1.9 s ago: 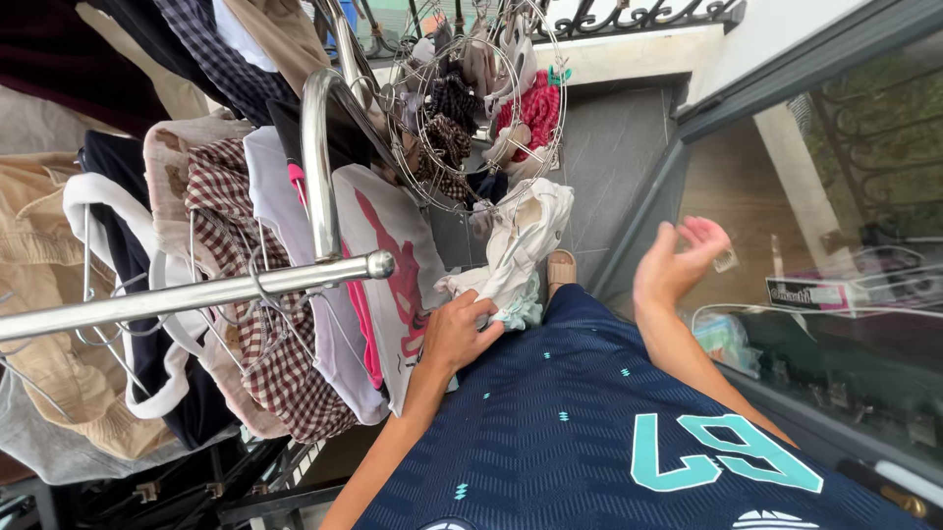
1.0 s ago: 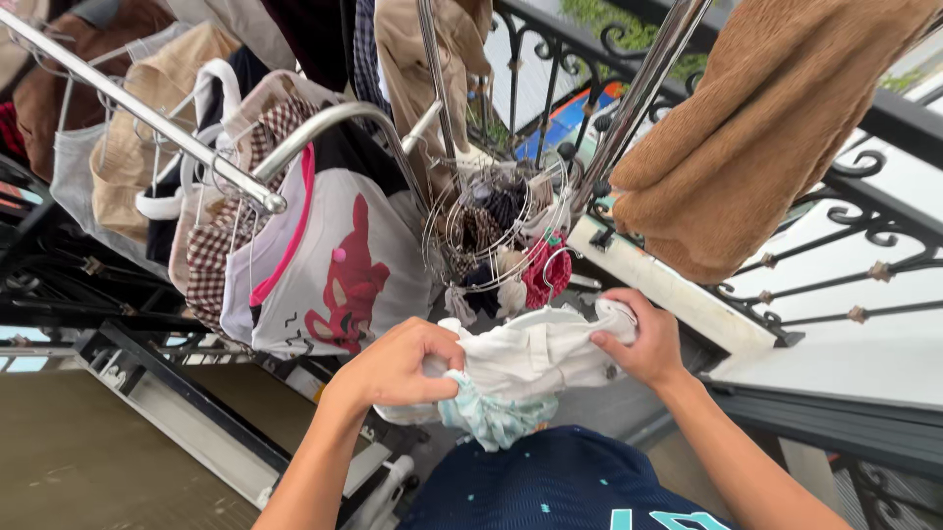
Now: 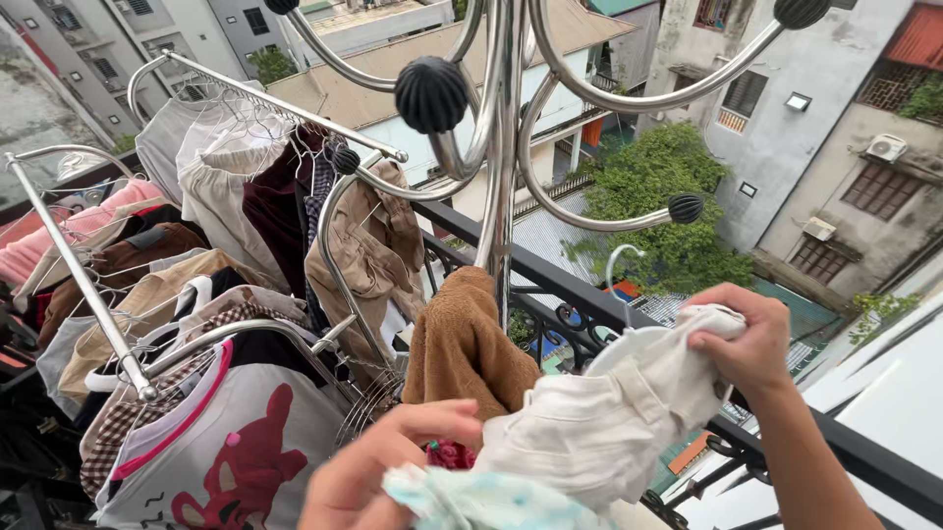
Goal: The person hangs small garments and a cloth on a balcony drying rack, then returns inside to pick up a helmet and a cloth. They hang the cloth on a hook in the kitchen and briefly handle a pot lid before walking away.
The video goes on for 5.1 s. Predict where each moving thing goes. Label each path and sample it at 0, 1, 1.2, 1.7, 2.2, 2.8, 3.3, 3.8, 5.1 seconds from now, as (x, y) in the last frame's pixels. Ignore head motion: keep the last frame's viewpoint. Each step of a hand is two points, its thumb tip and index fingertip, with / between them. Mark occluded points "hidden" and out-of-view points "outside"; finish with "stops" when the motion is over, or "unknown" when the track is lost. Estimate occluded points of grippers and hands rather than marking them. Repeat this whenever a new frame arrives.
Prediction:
white garment on a hanger: (611, 412) (565, 333) (574, 332) (585, 322) (566, 349) (553, 349) (546, 358) (546, 358) hidden
small mint patterned cloth: (486, 503) (563, 517) (576, 501) (586, 497) (540, 501) (530, 527) outside outside outside
left hand: (413, 477)/(426, 479) (579, 406)/(543, 393) (577, 394)/(548, 394) (588, 370)/(558, 361) (553, 410)/(527, 392) (541, 419)/(505, 406) outside outside outside
right hand: (684, 336)/(692, 308) (580, 231)/(559, 231) (598, 237)/(578, 216) (674, 191)/(607, 209) (570, 250)/(559, 252) (570, 254)/(560, 261) (575, 486)/(566, 461) outside (312, 509)/(327, 489)

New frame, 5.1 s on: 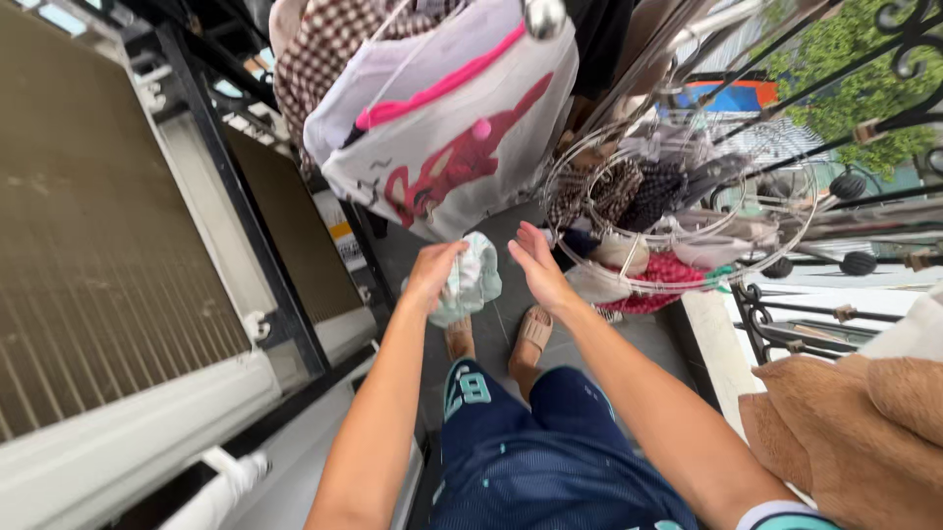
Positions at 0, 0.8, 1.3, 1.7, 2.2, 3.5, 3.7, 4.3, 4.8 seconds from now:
small mint patterned cloth: (467, 280) (518, 224) (512, 240) (500, 247) (515, 235) (520, 226) stops
left hand: (463, 243)/(471, 251) (508, 218)/(501, 200) (505, 227)/(501, 213) (509, 233)/(502, 221) (513, 230)/(511, 222) (518, 229)/(526, 225) (522, 252)/(522, 245) (626, 325)/(636, 307) (741, 528)/(723, 425)
right hand: (514, 244)/(522, 222) (535, 204)/(548, 199) (533, 221)/(537, 219) (535, 215)/(544, 209) (538, 214)/(548, 222) (521, 251)/(553, 223) (512, 284)/(530, 253) (641, 347)/(644, 320) (766, 509)/(746, 448)

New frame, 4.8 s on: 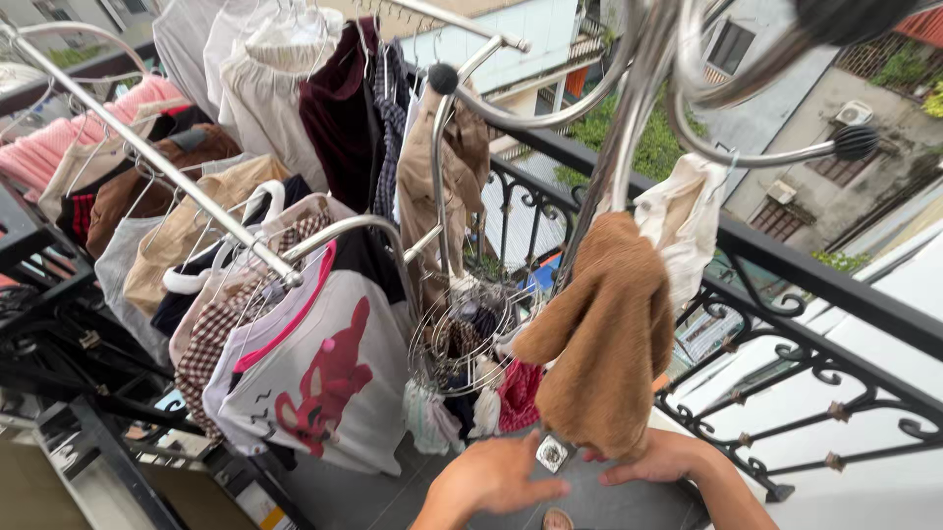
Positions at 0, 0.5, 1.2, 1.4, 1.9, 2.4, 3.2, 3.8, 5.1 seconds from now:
white garment on a hanger: (681, 221) (681, 221) (741, 177) (827, 238) (578, 421) (334, 412) (453, 225) (469, 223) (489, 239)
left hand: (560, 490)/(535, 438) (762, 313)/(713, 222) (773, 263)/(759, 244) (813, 327)/(794, 304) outside (323, 439)/(321, 386) (484, 280)/(473, 268) (506, 245)/(497, 219) (544, 257)/(535, 224)
right hand: (604, 483)/(581, 453) (730, 249)/(728, 249) (776, 223)/(763, 217) (879, 272)/(852, 246) (829, 442)/(796, 413) (362, 371)/(366, 282) (450, 234)/(478, 192) (497, 187)/(506, 171) (704, 294)/(709, 238)

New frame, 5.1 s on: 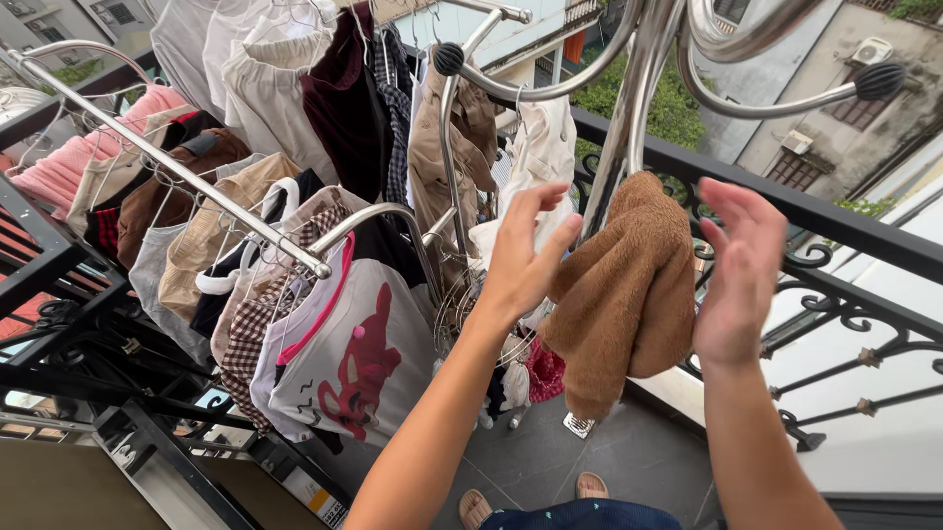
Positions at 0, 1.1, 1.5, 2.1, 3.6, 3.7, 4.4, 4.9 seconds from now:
dark-framed glass door: hidden hidden hidden hidden outside outside (668, 413) (662, 393)
left hand: (572, 224)/(558, 192) (332, 416)/(325, 387) outside outside outside outside outside outside
right hand: (738, 243)/(737, 189) (450, 342)/(427, 294) (249, 463)/(223, 436) outside outside outside outside outside

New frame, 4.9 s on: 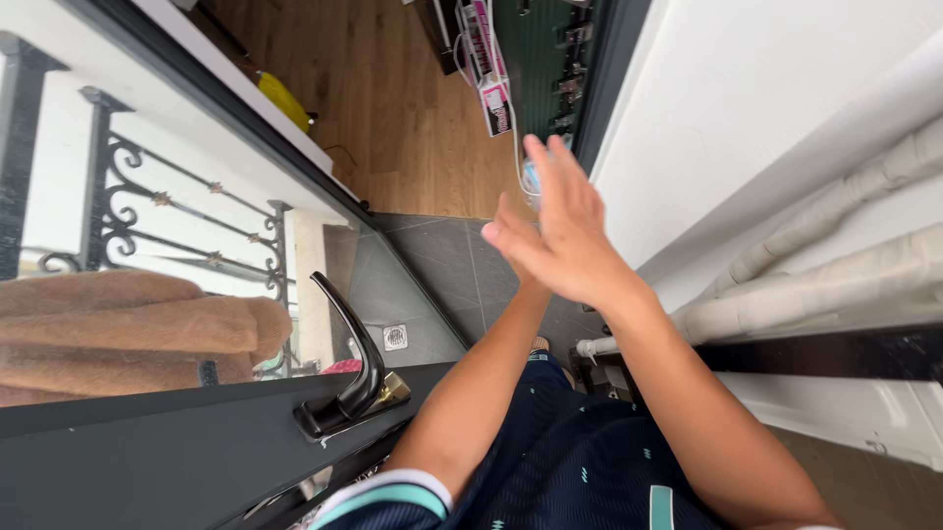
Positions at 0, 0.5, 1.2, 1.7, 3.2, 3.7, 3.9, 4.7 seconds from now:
dark-framed glass door: (192, 324) (192, 324) (192, 324) (192, 324) hidden (293, 88) (303, 29) outside
left hand: (541, 205)/(511, 190) (511, 173)/(480, 174) (548, 64)/(557, 54) (604, 72)/(634, 89) outside outside outside outside
right hand: (495, 233)/(538, 145) (507, 200)/(572, 125) (590, 28)/outside (666, 22)/(715, 31) unknown

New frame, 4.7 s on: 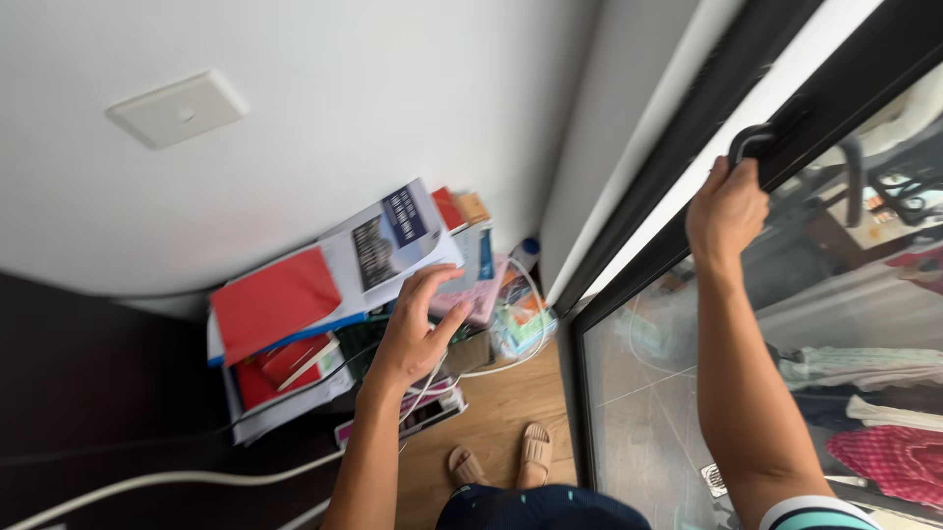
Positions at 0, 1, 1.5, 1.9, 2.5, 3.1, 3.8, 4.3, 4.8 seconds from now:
dark-framed glass door: (796, 331) (544, 395) hidden hidden hidden hidden hidden hidden hidden
left hand: (464, 304)/(458, 273) (206, 489)/(181, 466) outside outside outside outside outside unknown

